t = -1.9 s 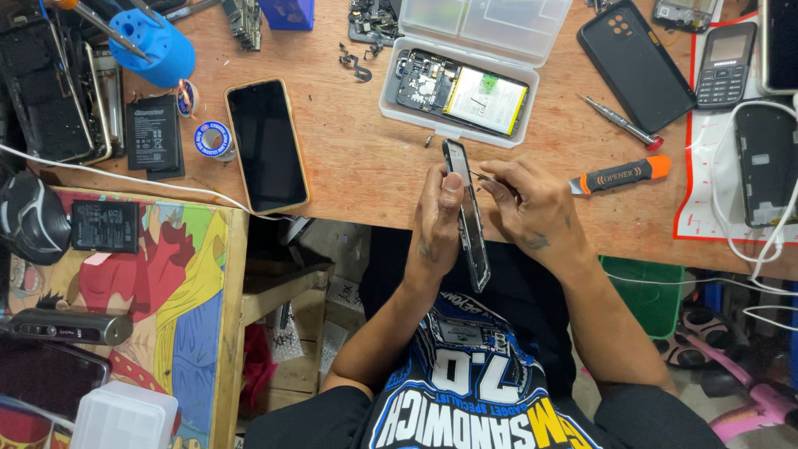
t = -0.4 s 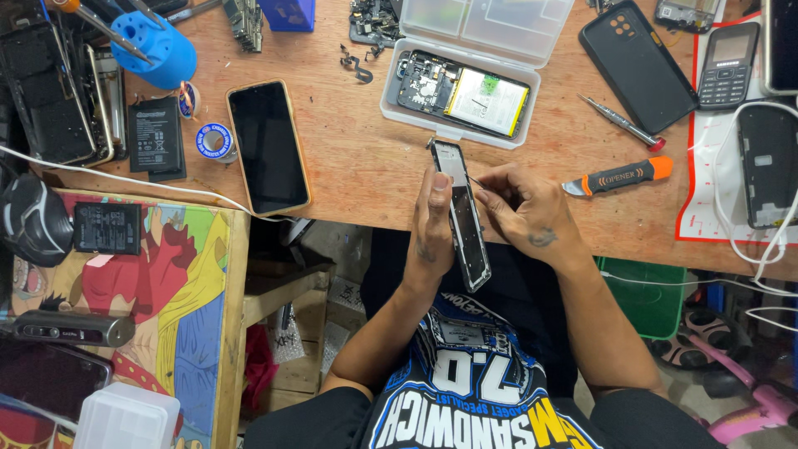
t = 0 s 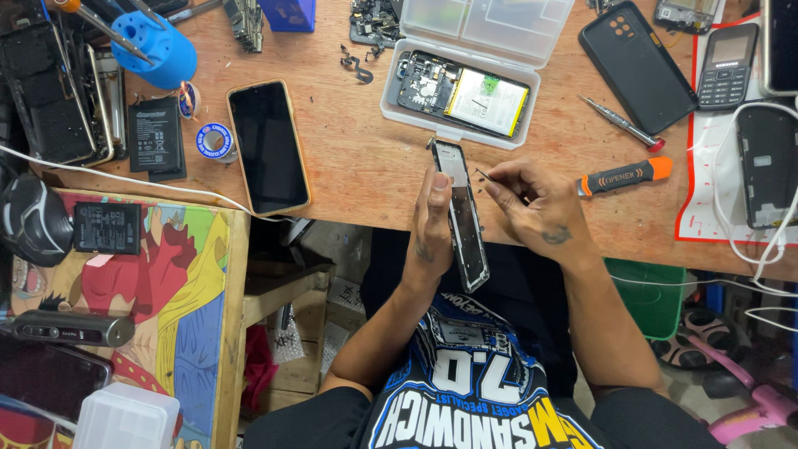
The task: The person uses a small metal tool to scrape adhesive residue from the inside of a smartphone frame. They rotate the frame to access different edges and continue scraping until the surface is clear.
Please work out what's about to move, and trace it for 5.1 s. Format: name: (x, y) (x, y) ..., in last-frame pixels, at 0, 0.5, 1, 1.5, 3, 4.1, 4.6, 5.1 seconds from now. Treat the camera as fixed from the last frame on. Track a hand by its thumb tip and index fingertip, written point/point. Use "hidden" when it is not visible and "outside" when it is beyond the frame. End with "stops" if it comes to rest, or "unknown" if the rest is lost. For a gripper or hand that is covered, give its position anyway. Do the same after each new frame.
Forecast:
smartphone frame: (461, 215) (462, 215) (465, 217) (464, 216) (449, 219) (454, 233) (452, 232) (457, 228)
small metal scraping tool: (494, 182) (540, 170) (486, 191) (487, 193) (525, 198) (496, 202) (507, 200) (509, 192)
left hand: (433, 179)/(461, 194) (437, 183)/(462, 190) (445, 181)/(461, 186) (446, 182)/(463, 181) (411, 178)/(464, 176) (422, 202)/(467, 200) (413, 192)/(474, 222) (424, 190)/(475, 213)
right hand: (488, 186)/(494, 175) (525, 166)/(532, 157) (485, 198)/(482, 180) (491, 202)/(477, 181) (517, 198)/(513, 190) (487, 198)/(482, 194) (492, 205)/(478, 199) (497, 199)/(487, 186)

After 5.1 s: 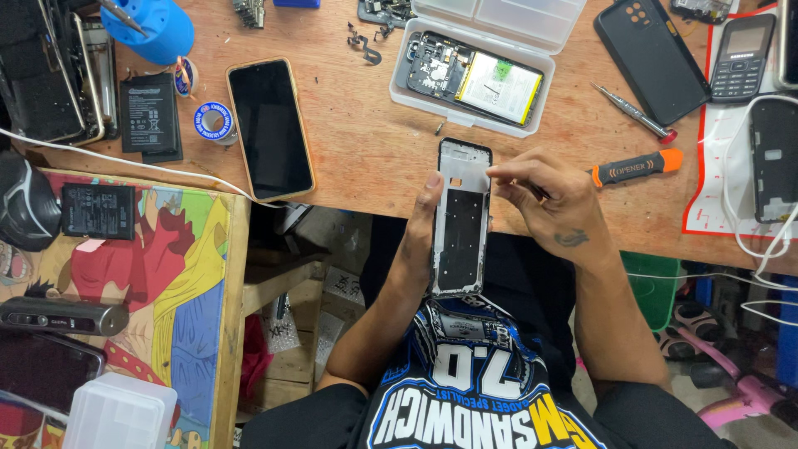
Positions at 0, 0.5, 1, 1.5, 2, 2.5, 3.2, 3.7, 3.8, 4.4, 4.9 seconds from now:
smartphone frame: (461, 218) (463, 222) (468, 223) (447, 210) (455, 202) (464, 206) (464, 207) (467, 209) (466, 211) stops
small metal scraping tool: (516, 182) (503, 194) (510, 210) (537, 204) (554, 192) (495, 187) (489, 202) (486, 198) (486, 201) (503, 196) (495, 197)
left hand: (429, 178)/(480, 203) (436, 181)/(475, 223) (446, 186)/(481, 188) (408, 168)/(462, 188) (422, 170)/(458, 165) (437, 166)/(465, 186) (445, 190)/(466, 173) (450, 186)/(470, 180) (437, 188)/(468, 181) (430, 180)/(468, 189) (442, 179)/(467, 193)
right hand: (504, 189)/(494, 176) (496, 199)/(493, 194) (500, 214)/(503, 214) (529, 208)/(531, 209) (544, 191)/(548, 151) (502, 205)/(493, 153) (485, 209)/(482, 192) (485, 201)/(482, 187) (489, 201)/(483, 189) (503, 208)/(489, 184) (510, 216)/(482, 193)

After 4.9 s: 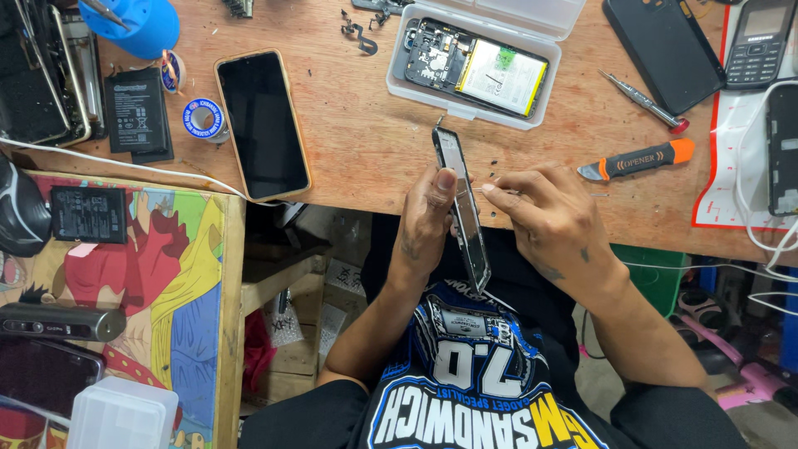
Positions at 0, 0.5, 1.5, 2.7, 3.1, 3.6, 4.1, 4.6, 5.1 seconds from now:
left hand: (443, 175)/(469, 187) (454, 174)/(467, 187) (437, 174)/(471, 197) (425, 175)/(479, 188) (423, 174)/(476, 190) (426, 172)/(480, 187) (425, 169)/(471, 209) (426, 169)/(474, 192) (430, 171)/(477, 195)
right hand: (514, 211)/(485, 188) (509, 207)/(483, 186) (503, 202)/(485, 192) (497, 206)/(497, 197) (494, 210)/(494, 198) (494, 207)/(492, 197) (491, 207)/(490, 195) (492, 206)/(492, 190) (496, 202)/(499, 191)

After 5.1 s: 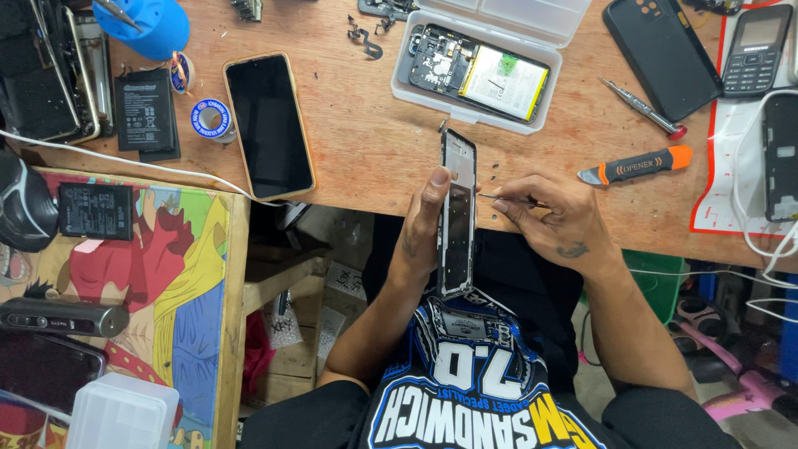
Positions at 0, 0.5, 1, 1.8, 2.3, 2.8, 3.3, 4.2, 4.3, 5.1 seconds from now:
smartphone frame: (458, 213) (457, 214) (456, 214) (462, 217) (452, 216) (441, 210) (437, 195) (448, 188) stops
small metal scraping tool: (509, 198) (523, 203) (545, 205) (588, 181) (525, 190) (524, 210) (513, 237) (487, 220) (486, 220) (483, 228)
left hand: (432, 173)/(478, 199) (434, 173)/(473, 192) (434, 171)/(470, 199) (447, 176)/(463, 208) (415, 175)/(483, 192) (401, 169)/(472, 179) (389, 152)/(464, 158) (416, 145)/(462, 165) (424, 145)/(464, 166) (420, 151)/(473, 165)
right hand: (496, 206)/(500, 194) (511, 209)/(516, 197) (527, 209)/(535, 196) (562, 176)/(576, 170) (526, 192)/(523, 177) (516, 210)/(510, 206) (495, 240)/(521, 245) (505, 225)/(485, 213) (506, 229)/(483, 215) (500, 236)/(478, 226)

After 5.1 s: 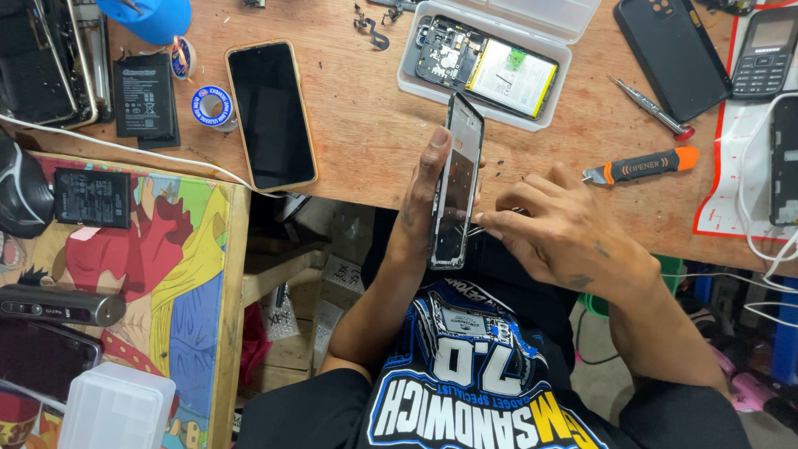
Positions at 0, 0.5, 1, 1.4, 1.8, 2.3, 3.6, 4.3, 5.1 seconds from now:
smartphone frame: (456, 182) (445, 179) (442, 181) (442, 183) (429, 188) (431, 187) (487, 239) (483, 241) (479, 241)
small metal scraping tool: (486, 226) (490, 222) (492, 225) (496, 222) (506, 222) (527, 207) (529, 175) (521, 177) (516, 172)
left hand: (425, 145)/(477, 161) (405, 129)/(482, 151) (394, 134)/(472, 143) (395, 137)/(467, 138) (371, 166)/(457, 143) (375, 195)/(441, 141) (470, 232)/(491, 184) (467, 237)/(492, 184) (462, 236)/(488, 187)
right hand: (503, 233)/(481, 223) (508, 227)/(495, 216) (503, 231)/(496, 220) (499, 225)/(496, 212) (484, 230)/(480, 241) (509, 198)/(501, 225) (527, 183)/(528, 159) (529, 188)/(513, 170) (524, 180)/(513, 167)

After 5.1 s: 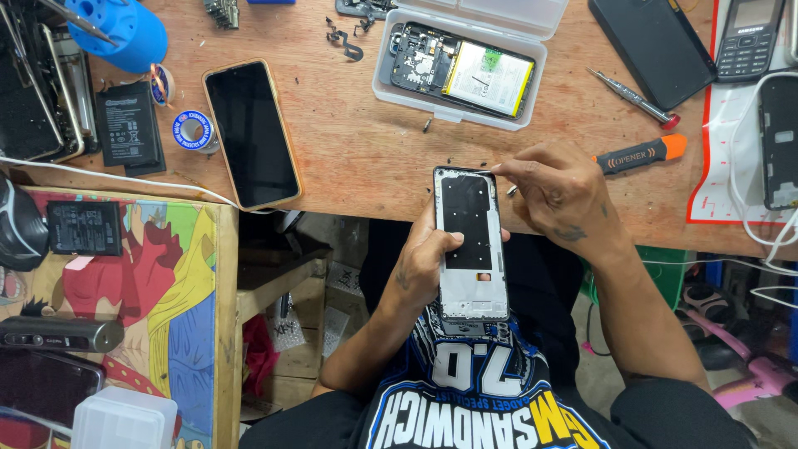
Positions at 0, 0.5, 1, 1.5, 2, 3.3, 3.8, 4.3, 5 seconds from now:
smartphone frame: (471, 242) (468, 240) (469, 241) (469, 242) (467, 242) (451, 246) stops
left hand: (452, 239)/(477, 188) (451, 237)/(477, 192) (451, 235)/(475, 189) (452, 237)/(476, 188) (449, 241)/(476, 192) (425, 207)/(485, 211) (429, 206)/(481, 208) (429, 204)/(476, 199) (429, 208)/(477, 196)
right hand: (512, 178)/(499, 166) (524, 175)/(499, 161) (522, 181)/(502, 167) (517, 183)/(499, 164) (521, 192)/(494, 160) (517, 191)/(497, 172) (502, 187)/(498, 172) (503, 185)/(496, 173) (498, 191)/(493, 175)

